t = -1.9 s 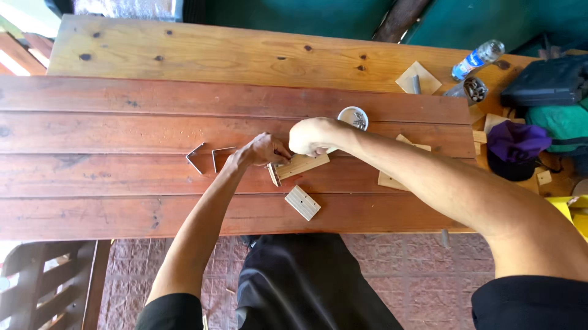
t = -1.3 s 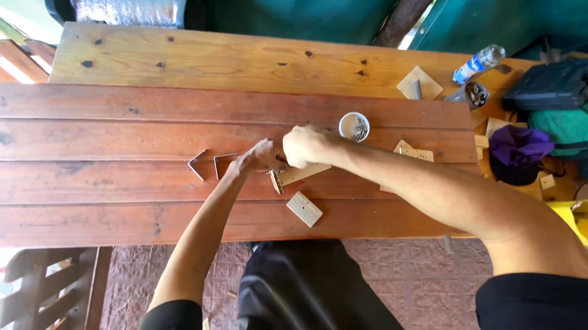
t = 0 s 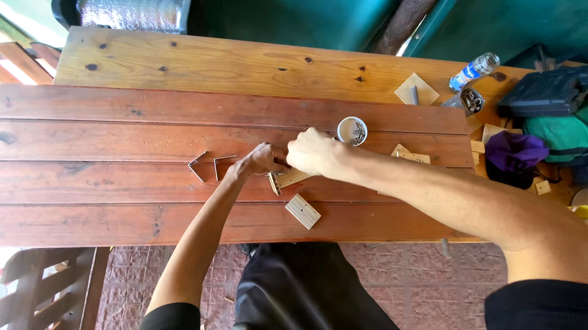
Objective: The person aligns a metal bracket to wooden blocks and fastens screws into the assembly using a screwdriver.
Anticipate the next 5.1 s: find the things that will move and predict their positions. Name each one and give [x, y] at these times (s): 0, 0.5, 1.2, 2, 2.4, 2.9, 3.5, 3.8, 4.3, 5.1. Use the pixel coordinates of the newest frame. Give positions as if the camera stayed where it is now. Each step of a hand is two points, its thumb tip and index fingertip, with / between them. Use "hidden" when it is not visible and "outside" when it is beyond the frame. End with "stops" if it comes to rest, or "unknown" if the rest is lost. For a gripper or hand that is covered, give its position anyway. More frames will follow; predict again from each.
right hand: [305, 159]/[308, 160] [303, 158]/[304, 164] [310, 162]/[309, 166] [305, 160]/[305, 157] [295, 158]/[298, 159] [297, 157]/[297, 157] [304, 162]/[307, 164] [298, 170]/[305, 178] [310, 153]/[313, 158] [299, 161]/[305, 163]

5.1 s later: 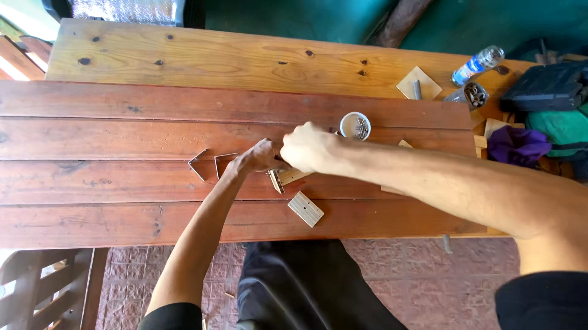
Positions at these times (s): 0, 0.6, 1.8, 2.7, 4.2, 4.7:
screwdriver with black and green handle: hidden hidden hidden [306, 150] [288, 161] [289, 161]
left hand: [289, 170]/[282, 167] [288, 166]/[288, 163] [290, 167]/[287, 165] [287, 166]/[290, 163] [279, 196]/[273, 169] [277, 195]/[271, 170]
right hand: [301, 157]/[306, 160] [303, 158]/[303, 154] [312, 156]/[314, 156] [320, 150]/[323, 148] [306, 153]/[311, 157] [305, 153]/[309, 155]

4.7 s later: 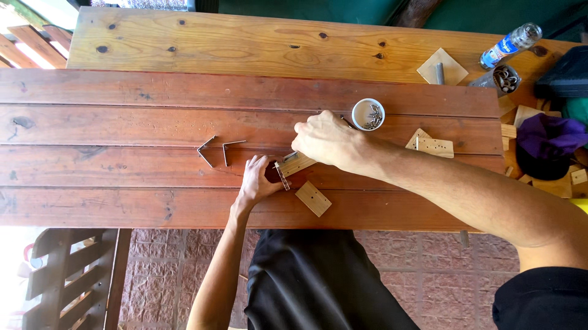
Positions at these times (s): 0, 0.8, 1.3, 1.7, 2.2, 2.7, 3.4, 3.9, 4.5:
wooden block assembly with metal brackets: [298, 163] [292, 167] [289, 175] [286, 174] [289, 166] [292, 167] [298, 164] [324, 137] [304, 156]
right hand: [311, 145]/[316, 147] [302, 145]/[306, 149] [282, 155]/[288, 155] [279, 148]/[282, 155] [278, 142]/[281, 151] [275, 144]/[280, 150] [282, 145]/[288, 146] [285, 150]/[285, 155] [307, 142]/[312, 144]

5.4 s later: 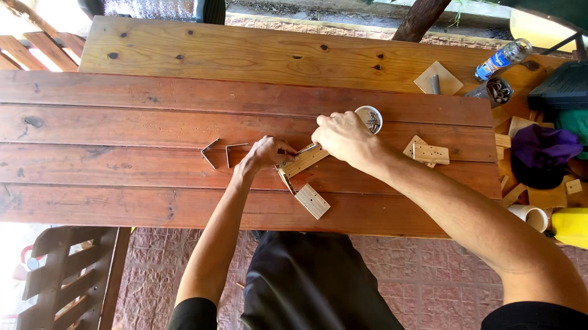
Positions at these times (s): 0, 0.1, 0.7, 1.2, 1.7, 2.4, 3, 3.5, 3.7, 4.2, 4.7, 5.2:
wooden block assembly with metal brackets: [305, 159] [305, 159] [302, 164] [301, 164] [305, 159] [308, 157] [309, 160] [310, 162] [311, 159] [312, 160] [302, 139] [321, 146]
screwdriver with black and green handle: [311, 146] [312, 146] hidden hidden hidden [339, 116] [334, 114] [349, 125] [345, 125] [340, 121] [355, 130] [331, 125]
left hand: [296, 161]/[296, 153] [296, 161]/[295, 153] [296, 160]/[297, 154] [295, 160]/[295, 155] [295, 161]/[296, 155] [292, 154]/[298, 144] [314, 151]/[313, 139] [314, 153]/[311, 139] [294, 141]/[295, 130] [297, 195]/[286, 170] [281, 160]/[275, 125] [311, 164]/[299, 121]
right hand: [329, 147]/[329, 142] [330, 147]/[330, 142] [306, 136]/[308, 141] [300, 143]/[307, 148] [300, 145]/[308, 148] [355, 136]/[356, 128] [339, 136]/[343, 131] [340, 148]/[344, 142] [339, 146]/[342, 141] [337, 141]/[344, 137] [340, 149]/[344, 150] [328, 154]/[338, 153]

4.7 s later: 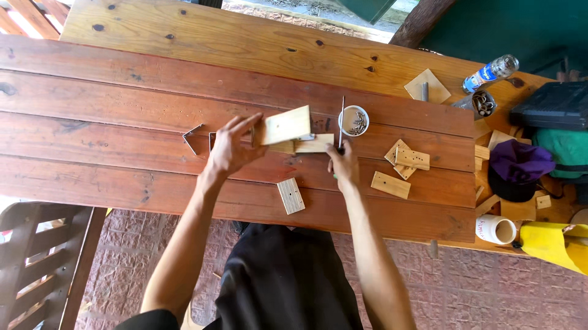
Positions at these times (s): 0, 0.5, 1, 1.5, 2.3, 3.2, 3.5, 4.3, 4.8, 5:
wooden block assembly with metal brackets: [288, 131] [307, 140] [311, 130] [311, 140] [315, 134] [313, 132] [313, 135] [315, 139] [312, 132] [313, 133]
screwdriver with black and green handle: [342, 126] [323, 118] [319, 105] [338, 109] [363, 132] stops
left hand: [266, 150]/[262, 114] [295, 156]/[286, 112] [303, 147]/[288, 118] [299, 148]/[290, 131] [300, 146]/[293, 132] [287, 144]/[285, 134] stops
right hand: [326, 144]/[330, 146] [315, 150]/[325, 149] [299, 147]/[311, 141] [319, 150]/[325, 144] [299, 161]/[294, 156] [342, 138]/[340, 136] [351, 140]/[348, 136] [354, 140]/[345, 127] [293, 141]/[291, 133] [290, 142]/[293, 134]

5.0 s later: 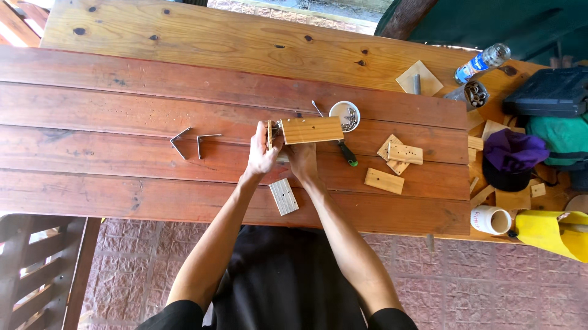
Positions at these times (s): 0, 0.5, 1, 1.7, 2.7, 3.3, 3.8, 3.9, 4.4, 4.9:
wooden block assembly with metal brackets: [303, 131] [304, 126] [305, 131] [303, 136] [302, 143] [301, 141] [300, 145] stops
screwdriver with black and green handle: [340, 142] [340, 142] [340, 142] [340, 142] [340, 142] [340, 142] [340, 142] [340, 142] [340, 142] [349, 123]
left hand: [279, 141]/[276, 129] [281, 135]/[277, 126] [285, 140]/[279, 128] [286, 151]/[277, 130] [281, 157]/[274, 133] [282, 153]/[274, 131] [280, 158]/[274, 133] [282, 155]/[275, 133] [281, 161]/[275, 135] [280, 161]/[275, 134]
right hand: [280, 141]/[282, 133] [281, 148]/[282, 149] [275, 145]/[280, 146] [269, 149]/[283, 129] [270, 150]/[281, 133] [271, 151]/[283, 130] [279, 151]/[287, 134] [280, 151]/[289, 133] [284, 145]/[294, 130] [336, 160]/[344, 144]

